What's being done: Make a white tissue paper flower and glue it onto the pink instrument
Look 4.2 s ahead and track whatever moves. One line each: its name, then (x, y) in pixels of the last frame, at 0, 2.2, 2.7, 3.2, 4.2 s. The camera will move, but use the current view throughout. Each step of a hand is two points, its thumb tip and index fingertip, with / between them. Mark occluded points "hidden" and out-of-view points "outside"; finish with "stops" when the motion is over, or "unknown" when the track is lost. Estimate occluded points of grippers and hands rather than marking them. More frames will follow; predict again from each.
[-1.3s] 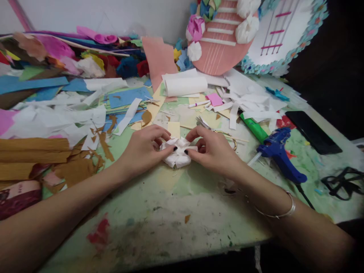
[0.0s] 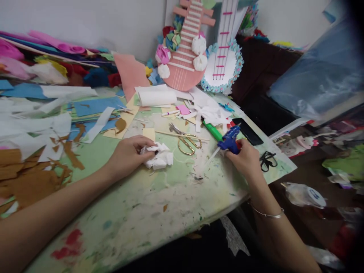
blue hot glue gun: (230, 140) (190, 144) (190, 147) (190, 144) (194, 145)
left hand: (155, 152)/(155, 149) (151, 148)/(156, 147) stops
right hand: (227, 151)/(232, 145) (182, 155)/(178, 148) (183, 158)/(180, 154) (182, 156)/(178, 149) (185, 158)/(179, 150)

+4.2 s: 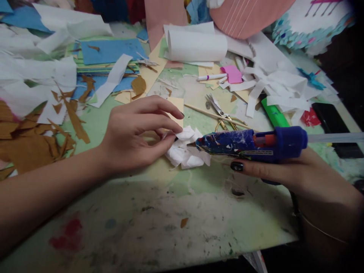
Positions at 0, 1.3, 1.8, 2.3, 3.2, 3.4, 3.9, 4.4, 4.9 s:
blue hot glue gun: (251, 145) (263, 147) (271, 149) (277, 154) (281, 155) stops
left hand: (177, 130)/(181, 136) (177, 135)/(187, 139) (181, 138)/(188, 146) (181, 146)/(191, 153) (179, 147)/(192, 153) (180, 146)/(193, 153) (183, 149)/(191, 156) (182, 150)/(193, 157) (185, 148)/(199, 159)
right hand: (235, 168)/(225, 149) (246, 171)/(239, 155) (251, 175)/(249, 158) (258, 179)/(254, 157) (266, 178)/(252, 156) (266, 178)/(254, 157) (262, 178)/(250, 153) stops

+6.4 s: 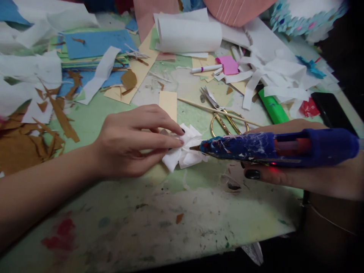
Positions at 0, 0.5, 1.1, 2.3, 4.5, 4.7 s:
blue hot glue gun: (274, 148) (274, 148) (273, 149) (273, 149) (316, 120) (283, 137)
left hand: (175, 144)/(185, 154) (170, 147)/(180, 157) (167, 148)/(181, 156) (170, 154)/(186, 155) (170, 130)/(176, 130) (169, 127)/(174, 128)
right hand: (250, 170)/(240, 141) (251, 173)/(240, 141) (251, 173)/(239, 145) (250, 174)/(238, 145) (246, 154)/(259, 143) (235, 164)/(239, 156)

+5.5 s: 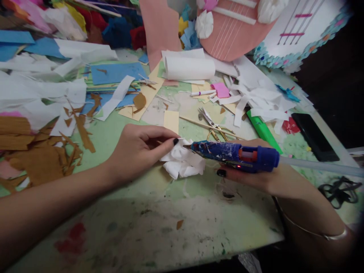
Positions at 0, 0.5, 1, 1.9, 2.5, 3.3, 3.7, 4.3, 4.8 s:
white tissue paper flower: (183, 159) (185, 159) (189, 161) (191, 163) (190, 162) (190, 164) (189, 166) (185, 152) (175, 141)
blue hot glue gun: (234, 155) (248, 152) (235, 149) (217, 145) (221, 143) (225, 153) (224, 160) (266, 137) (226, 152)
left hand: (174, 141)/(180, 142) (175, 143)/(180, 143) (177, 143)/(182, 143) (181, 146)/(185, 146) (177, 145)/(183, 144) (185, 164)/(199, 151) (181, 166)/(200, 155) (179, 152)/(190, 140) (171, 141)/(179, 129)
right hand: (220, 171)/(221, 170) (227, 169)/(225, 164) unknown

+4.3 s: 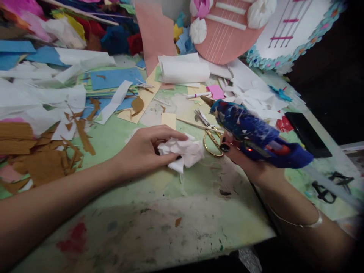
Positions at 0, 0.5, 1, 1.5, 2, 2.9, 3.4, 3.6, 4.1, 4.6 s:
white tissue paper flower: (182, 152) (172, 142) (174, 144) (174, 144) (174, 144) (175, 145) stops
blue hot glue gun: (256, 135) (220, 151) (221, 149) (222, 150) (219, 149) (223, 145) (225, 146) (227, 146) (237, 145) (241, 146)
left hand: (176, 152)/(187, 141) (169, 142)/(176, 130) (167, 143)/(179, 134) (168, 144)/(180, 134) (168, 146)/(182, 135) (168, 145)/(179, 135) (168, 146)/(180, 135) (168, 146)/(180, 135) (167, 145)/(180, 137) (166, 145)/(180, 138)
right hand: (220, 148)/(226, 145) (207, 164)/(217, 163) (205, 161)/(216, 160) (205, 162)/(215, 161) (204, 163)/(210, 159) (206, 162)/(209, 155) (208, 160)/(215, 160) (211, 159)/(215, 156) (218, 160)/(225, 159) (221, 162)/(223, 157)

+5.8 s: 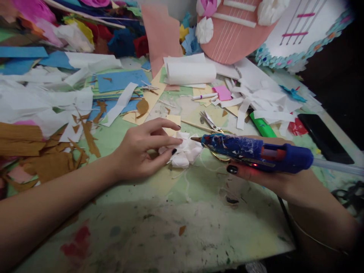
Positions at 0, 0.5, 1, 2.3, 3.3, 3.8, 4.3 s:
white tissue paper flower: (182, 150) (184, 150) (182, 153) (184, 152) (189, 155) stops
blue hot glue gun: (256, 152) (278, 142) (284, 138) (287, 142) (254, 152) (243, 154) (246, 150)
left hand: (170, 150)/(183, 147) (168, 151)/(188, 128) (167, 156)/(187, 137) (176, 156)/(189, 146) (185, 163)/(183, 148) (180, 159)/(182, 151) (184, 157)/(187, 145)
right hand: (229, 169)/(230, 162) (242, 160)/(245, 150) (245, 156)/(251, 144) (245, 159)/(251, 154) (230, 166)/(231, 162) (225, 169)/(227, 169) (219, 167)/(220, 164)

